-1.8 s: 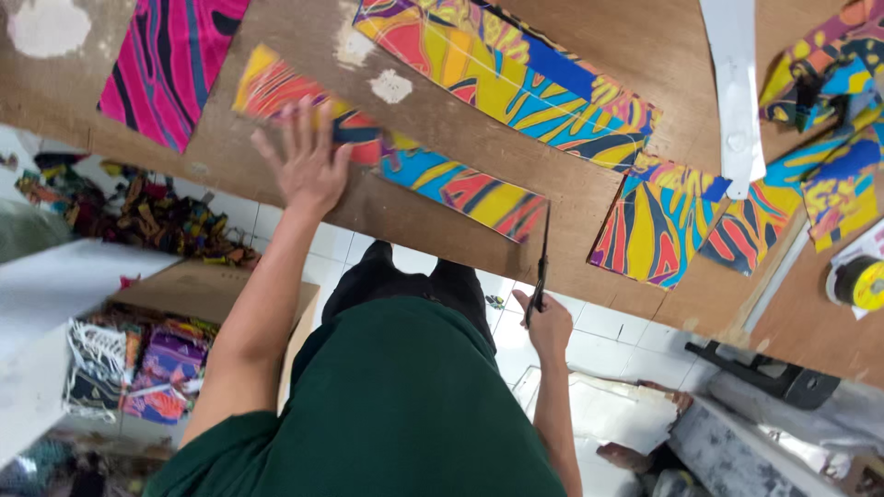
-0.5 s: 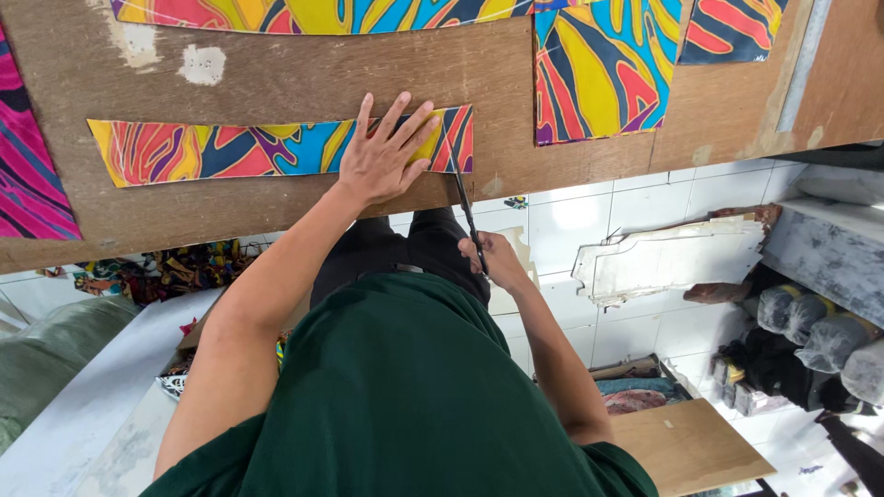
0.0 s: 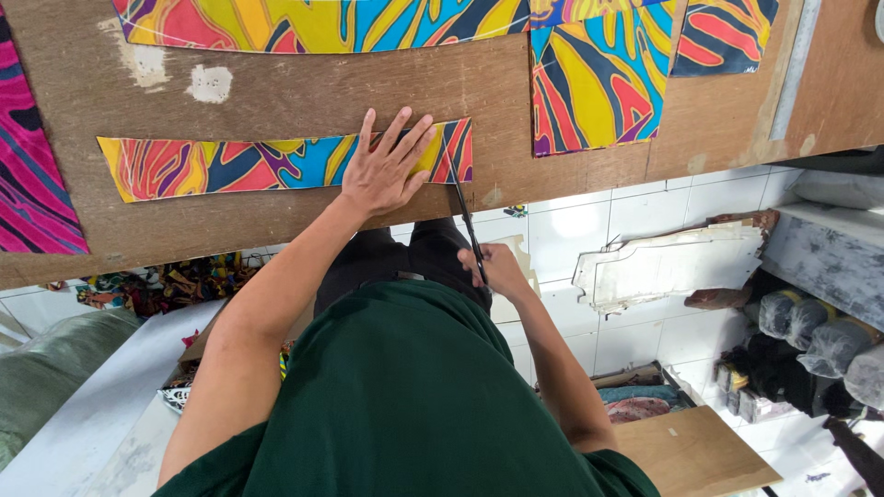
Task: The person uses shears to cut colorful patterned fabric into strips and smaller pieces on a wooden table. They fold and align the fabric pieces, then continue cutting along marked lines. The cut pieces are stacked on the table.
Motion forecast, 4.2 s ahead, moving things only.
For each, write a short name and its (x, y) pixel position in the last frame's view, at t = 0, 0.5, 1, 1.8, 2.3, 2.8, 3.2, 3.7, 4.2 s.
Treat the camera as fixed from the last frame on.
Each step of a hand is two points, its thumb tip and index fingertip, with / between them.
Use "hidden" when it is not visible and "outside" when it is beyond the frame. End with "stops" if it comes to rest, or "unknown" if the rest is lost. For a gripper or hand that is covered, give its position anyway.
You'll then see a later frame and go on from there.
black tailor's shears: (466, 217) (463, 205) (468, 215) (252, 265) (241, 256) (186, 297) (133, 286) (105, 271) (101, 272)
narrow multicolored fabric strip: (285, 163) (285, 163) (285, 163) (299, 155) (296, 164) (271, 175) (261, 177) (255, 176) (242, 179)
yellow triangular fabric offcut: (112, 163) (112, 163) (112, 163) (127, 157) (105, 168) (88, 184) stops
left hand: (429, 176)/(432, 129) (426, 175)/(427, 125) (201, 176)/(134, 174) (148, 180)/(116, 167) (133, 188)/(119, 168) (114, 203)/(109, 182) (103, 203)/(100, 190) (95, 213)/(105, 221) (90, 212)/(98, 223)
right hand: (459, 250)/(469, 268) (449, 228)/(459, 247) (454, 248)/(479, 255) (244, 306)/(285, 308) (236, 294)/(274, 303) (184, 327)/(210, 343) (134, 313)/(138, 326) (99, 294)/(112, 308) (101, 296)/(116, 315)

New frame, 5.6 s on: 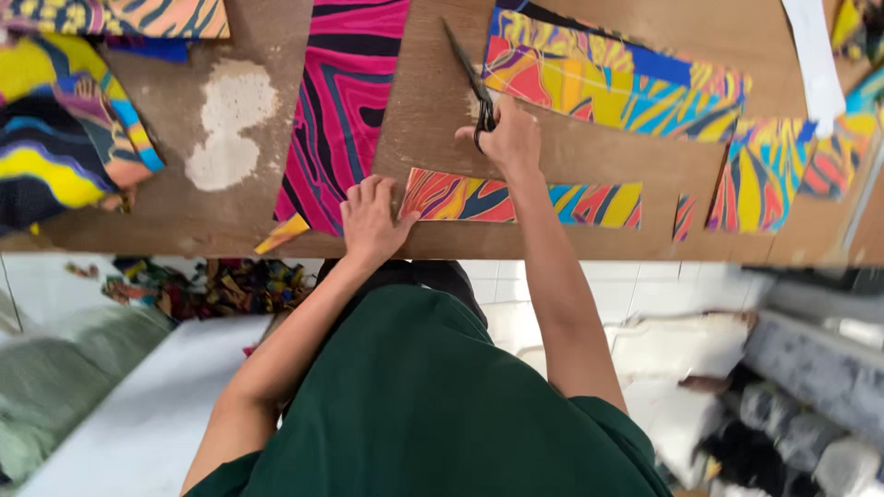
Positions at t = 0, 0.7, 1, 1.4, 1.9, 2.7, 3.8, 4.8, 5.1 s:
narrow multicolored fabric strip: (514, 202) (546, 199) (543, 197) (539, 199) (535, 201) (534, 200) (526, 200) (519, 201) (519, 201)
left hand: (415, 217)/(392, 184) (442, 210)/(432, 203) (443, 211)/(433, 202) (445, 220)/(420, 183) (413, 199)/(405, 182) (417, 193)/(414, 190) (434, 228)/(431, 195) (451, 212)/(445, 177) (424, 223)/(419, 200)
right hand: (457, 136)/(499, 124) (452, 203)/(455, 206) (440, 199)/(444, 204) (438, 193)/(434, 200) (457, 194)/(453, 197) (436, 192)/(434, 196) (439, 194)/(426, 184) (603, 190)/(614, 174) (525, 144)/(530, 122)

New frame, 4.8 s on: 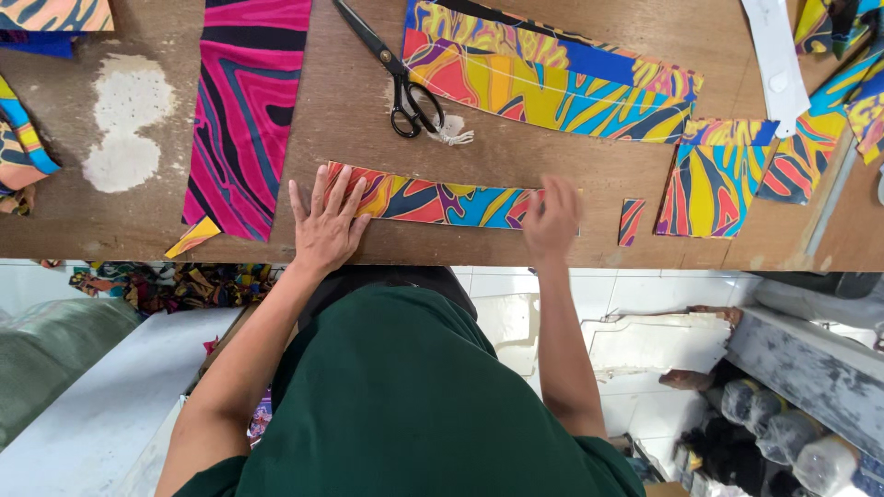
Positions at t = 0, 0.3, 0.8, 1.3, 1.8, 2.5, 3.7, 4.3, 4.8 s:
black tailor's shears: (395, 68) (395, 68) (391, 72) (489, 206) (648, 273) (687, 229) (637, 237) (642, 210) (649, 214)
wide curved multicolored fabric with blue band: (550, 77) (550, 77) (550, 77) (550, 77) (550, 77) (550, 77) (567, 80) (546, 35) (563, 47)
yellow triangular fabric offcut: (195, 236) (195, 236) (200, 230) (252, 169) hidden hidden hidden hidden hidden
left hand: (368, 217)/(360, 181) (337, 229)/(330, 205) (180, 245)/(170, 239) (231, 180)/(228, 178) (591, 233)/(617, 221) (627, 250)/(649, 228) (447, 60)/(415, 16) (538, 51)/(542, 8) (591, 129)/(598, 93)
right hand: (532, 196)/(543, 179) (443, 147)/(444, 123) (399, 116)/(411, 92) (469, 234)/(476, 243) (622, 283)/(617, 293) (666, 247)/(667, 256) (611, 269)/(615, 273) (629, 247)/(643, 251) (660, 244)/(667, 240)

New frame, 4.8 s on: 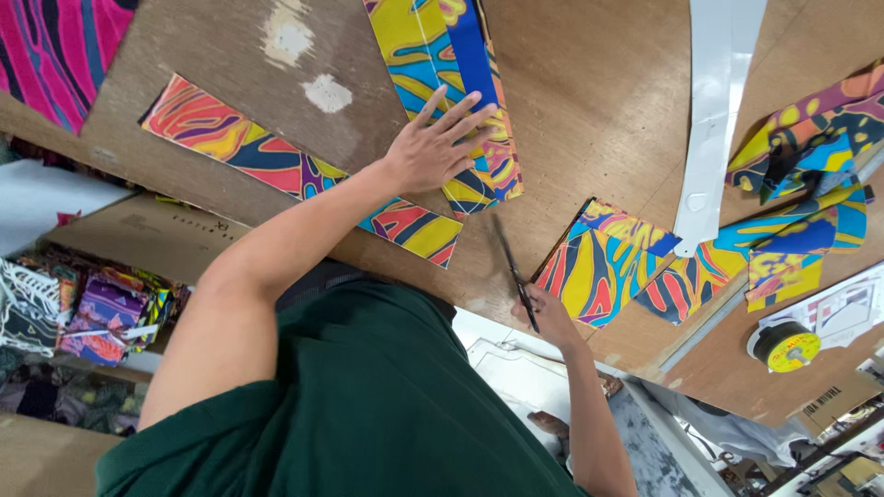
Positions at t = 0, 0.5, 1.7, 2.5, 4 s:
black tailor's shears: (517, 276) (499, 256) (480, 245) (467, 248) (347, 39)
left hand: (471, 167)/(489, 133) (458, 212)/(462, 221) (460, 230)/(458, 240) (242, 264)/(244, 277) outside
right hand: (512, 309)/(521, 308) (500, 282)/(507, 282) (476, 265)/(488, 273) (466, 281)/(475, 283) (332, 66)/(346, 101)

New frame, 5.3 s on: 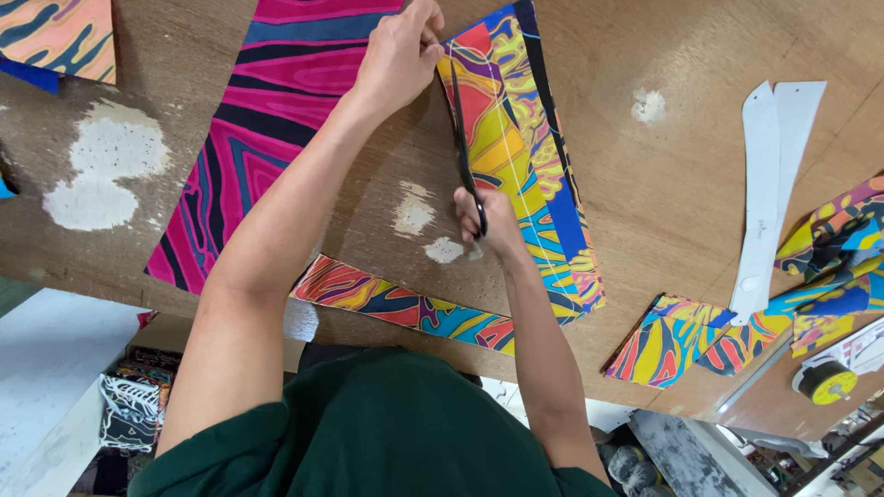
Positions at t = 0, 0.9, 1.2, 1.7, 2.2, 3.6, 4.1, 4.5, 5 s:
black tailor's shears: (463, 159) (458, 167) (477, 279) (544, 355) (557, 383) (560, 375) (568, 370) (580, 375) (594, 371)
wide curved multicolored fabric with blue band: (519, 159) (519, 159) (519, 159) (519, 159) (511, 176) (555, 233) stops
thin yellow and red fabric sliver: (446, 72) (433, 101) hidden hidden hidden hidden hidden hidden hidden
left hand: (438, 45)/(434, 25) (432, 63)/(426, 41) (295, 292)/(302, 274) (265, 373)/(264, 361) (573, 332)/(588, 331) (597, 335)/(624, 316) (597, 334)/(625, 317) (597, 334)/(626, 316) (598, 335)/(626, 308)
right hand: (457, 192)/(464, 216) (442, 197)/(454, 218) (461, 312)/(474, 322) (527, 376)/(522, 376) (541, 396)/(533, 400) (552, 387)/(535, 394) (555, 391)/(545, 403) (569, 398)/(563, 409) (586, 396)/(586, 404)

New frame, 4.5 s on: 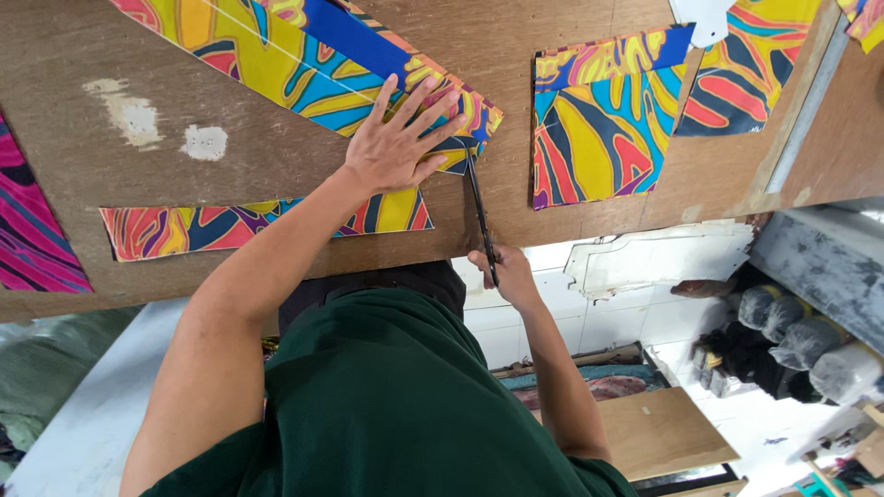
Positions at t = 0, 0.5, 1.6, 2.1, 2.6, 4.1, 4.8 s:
black tailor's shears: (482, 221) (498, 208) (515, 176) (500, 162) (483, 153) (409, 132) (374, 115)
left hand: (446, 158)/(467, 116) (446, 159)/(458, 104) (444, 164)/(445, 94) (371, 132)/(351, 73) (374, 138)/(351, 74) (312, 115)/(257, 45) (311, 113)/(239, 42)
right hand: (470, 252)/(480, 269) (494, 242)/(508, 252) (525, 218)/(549, 218) (517, 205)/(528, 204) (501, 201)/(515, 197) (421, 172)/(450, 175) (381, 154)/(416, 159)

